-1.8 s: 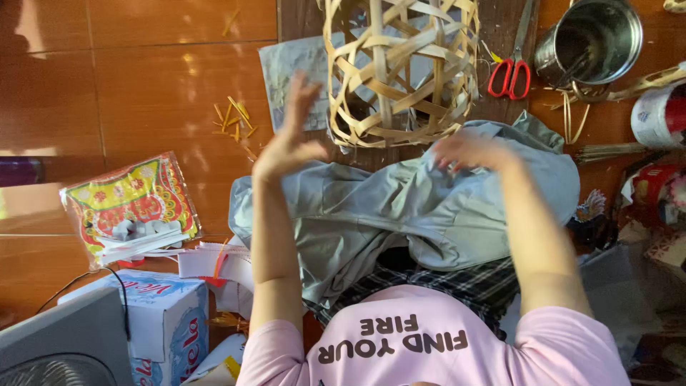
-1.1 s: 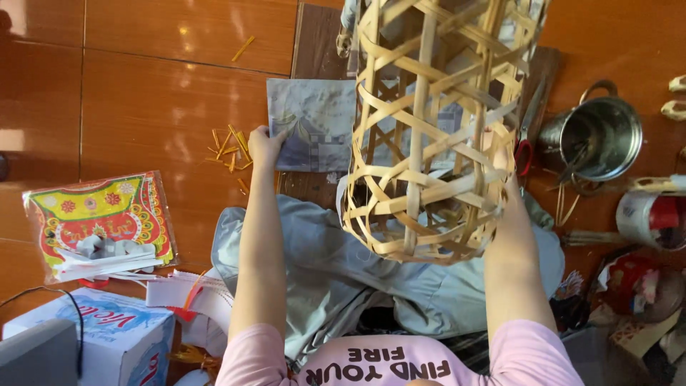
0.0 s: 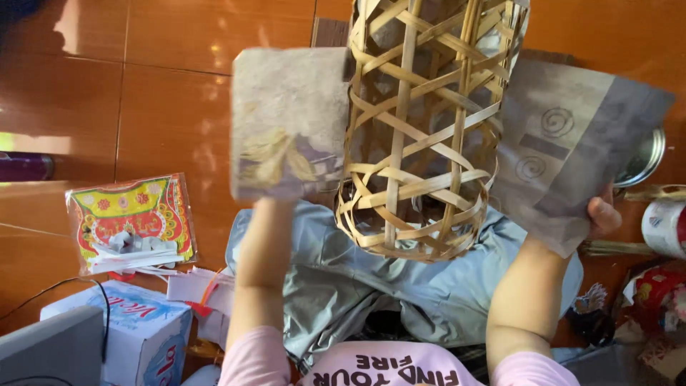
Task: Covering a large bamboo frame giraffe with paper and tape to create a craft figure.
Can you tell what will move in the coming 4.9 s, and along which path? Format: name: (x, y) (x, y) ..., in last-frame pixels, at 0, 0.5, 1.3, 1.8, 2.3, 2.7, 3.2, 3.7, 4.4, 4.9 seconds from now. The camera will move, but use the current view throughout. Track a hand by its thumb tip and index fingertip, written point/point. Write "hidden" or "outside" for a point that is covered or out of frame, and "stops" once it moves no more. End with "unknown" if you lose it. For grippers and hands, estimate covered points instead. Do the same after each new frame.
gray patterned paper sheet: (439, 134) (441, 118) (427, 167) (410, 155) (412, 134) (408, 139) (405, 149) (406, 148) (427, 163) (422, 168)
left hand: (268, 153)/(260, 127) (287, 151)/(282, 131) (294, 182)/(290, 161) (338, 129)/(332, 104) (337, 110)/(342, 85) (385, 135)/(403, 103) (388, 140)/(407, 112) (396, 145)/(413, 117) (380, 121)/(402, 119) (385, 129)/(400, 120)
right hand: (653, 166)/(635, 128) (620, 217)/(605, 183) (520, 164)/(512, 134) (524, 91)/(509, 71) (485, 84)/(481, 55) (480, 103)/(456, 65) (439, 168)/(411, 99) (411, 182)/(394, 120) (441, 226)/(461, 206) (441, 214)/(443, 220)

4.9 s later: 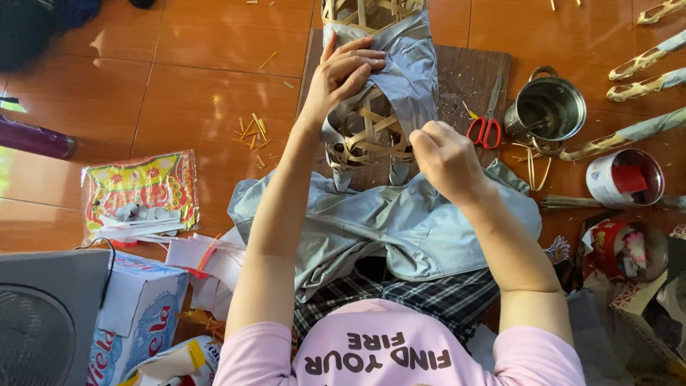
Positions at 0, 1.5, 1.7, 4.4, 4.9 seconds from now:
gray patterned paper sheet: (391, 70) (360, 72) stops
left hand: (367, 70)/(379, 66) (338, 155)/(337, 124) (341, 146)/(339, 124) outside outside
right hand: (416, 143)/(417, 144) (347, 87)/(351, 53) (347, 88)/(350, 52) (342, 94)/(342, 60) (342, 93)/(344, 60)

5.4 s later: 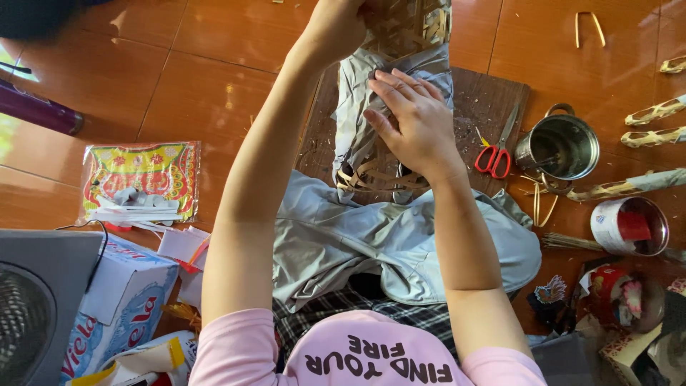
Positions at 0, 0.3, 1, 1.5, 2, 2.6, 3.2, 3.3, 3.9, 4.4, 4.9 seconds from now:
woven bamboo giraffe frame: (394, 80) (394, 80) (394, 80) (430, 130) (425, 116) (432, 99) (451, 81) (456, 95) (457, 110) (447, 102) (466, 115)
gray patterned paper sheet: (388, 96) (388, 96) (388, 96) (428, 122) (420, 111) (429, 101) (448, 96) (465, 117) (517, 130) (510, 126) (531, 131)
left hand: (364, 12)/(381, 4) (363, 19)/outside (326, 157)/(331, 137) (366, 176)/(370, 166) (359, 188)/(359, 174) (325, 192)/(324, 185) (318, 184)/(322, 179) (318, 184)/(321, 178) (357, 197)/(357, 159) (367, 175)/(360, 157) (314, 195)/(315, 191)
right hand: (366, 111)/(373, 81) (367, 108)/(374, 79) (481, 169)/(479, 148) (418, 179)/(426, 169) (424, 202)/(436, 194) (371, 214)/(378, 191) (371, 192)/(377, 190) (397, 202)/(395, 186) (465, 184)/(471, 176) (462, 175)/(477, 167) (443, 220)/(459, 209)

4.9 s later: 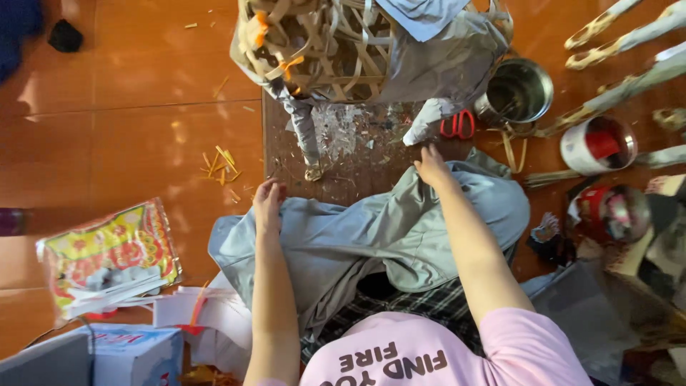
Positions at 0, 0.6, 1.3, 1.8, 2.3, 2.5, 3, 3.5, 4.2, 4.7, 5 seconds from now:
woven bamboo giraffe frame: (370, 51) (370, 51) outside outside outside stops
dark green cloth: hidden hidden hidden hidden hidden hidden (625, 224) (625, 224) (625, 224) (625, 224) (600, 262)
left hand: (280, 185)/(281, 180) (294, 184)/(294, 181) (304, 165)/(299, 164) (306, 127)/(300, 130) (305, 121)/(301, 123) (306, 121)/(301, 123) (310, 170)/(305, 151) (357, 239)/(367, 215) (358, 246)/(365, 235) (338, 213)/(346, 210) (388, 220)/(400, 213)
right hand: (415, 161)/(427, 144) (386, 165)/(385, 149) (346, 39)/(350, 21) unknown

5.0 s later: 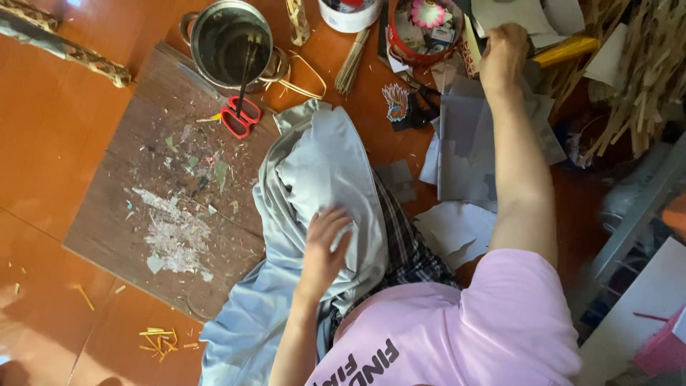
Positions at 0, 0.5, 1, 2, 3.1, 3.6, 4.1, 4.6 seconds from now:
dark green cloth: (520, 56) outside outside (509, 39) (537, 28) outside (502, 5) (522, 22)
stack of off-white paper sheets: (512, 15) (512, 15) (512, 15) (512, 15) (512, 15) (512, 15) (512, 15) outside
left hand: (347, 233)/(347, 217) (372, 220)/(374, 200) (372, 219)/(374, 199) (369, 213)/(371, 194) (368, 212)/(370, 193) (368, 214)/(370, 195) stops
right hand: (496, 41)/(490, 34) (533, 12)/outside outside (504, 28)/(509, 18) (500, 25)/(511, 1) outside (521, 11)/outside outside

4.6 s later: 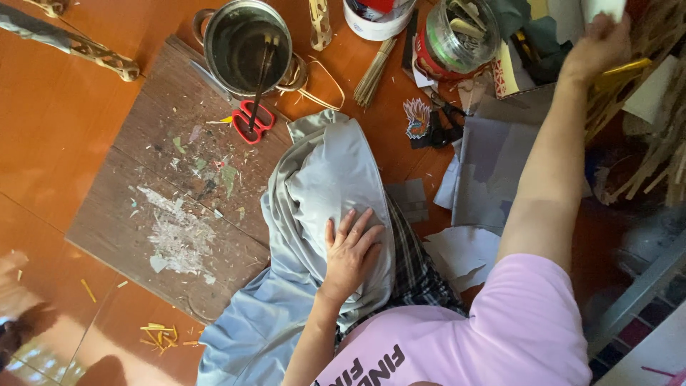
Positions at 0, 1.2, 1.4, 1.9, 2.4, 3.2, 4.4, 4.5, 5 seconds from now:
dark green cloth: (533, 41) (537, 0) outside outside outside outside hidden hidden hidden
stack of off-white paper sheets: (600, 13) outside outside outside hidden hidden hidden hidden hidden
bundle of pale pink paper strips: hidden hidden hidden hidden hidden (297, 371) (297, 371) (297, 370) (308, 360)
left hand: (377, 247)/(380, 229) (380, 243)/(382, 225) (379, 244)/(381, 226) (376, 241)/(377, 224) (374, 251)/(375, 233) outside (310, 373)/(298, 382) (310, 371)/(294, 380) (332, 383)/(325, 384)
right hand: (609, 19)/(614, 4) (534, 25)/outside (541, 24)/outside outside outside (355, 89)/(346, 62) (273, 192)/(258, 187) (272, 191)/(257, 185) (266, 192)/(250, 188)

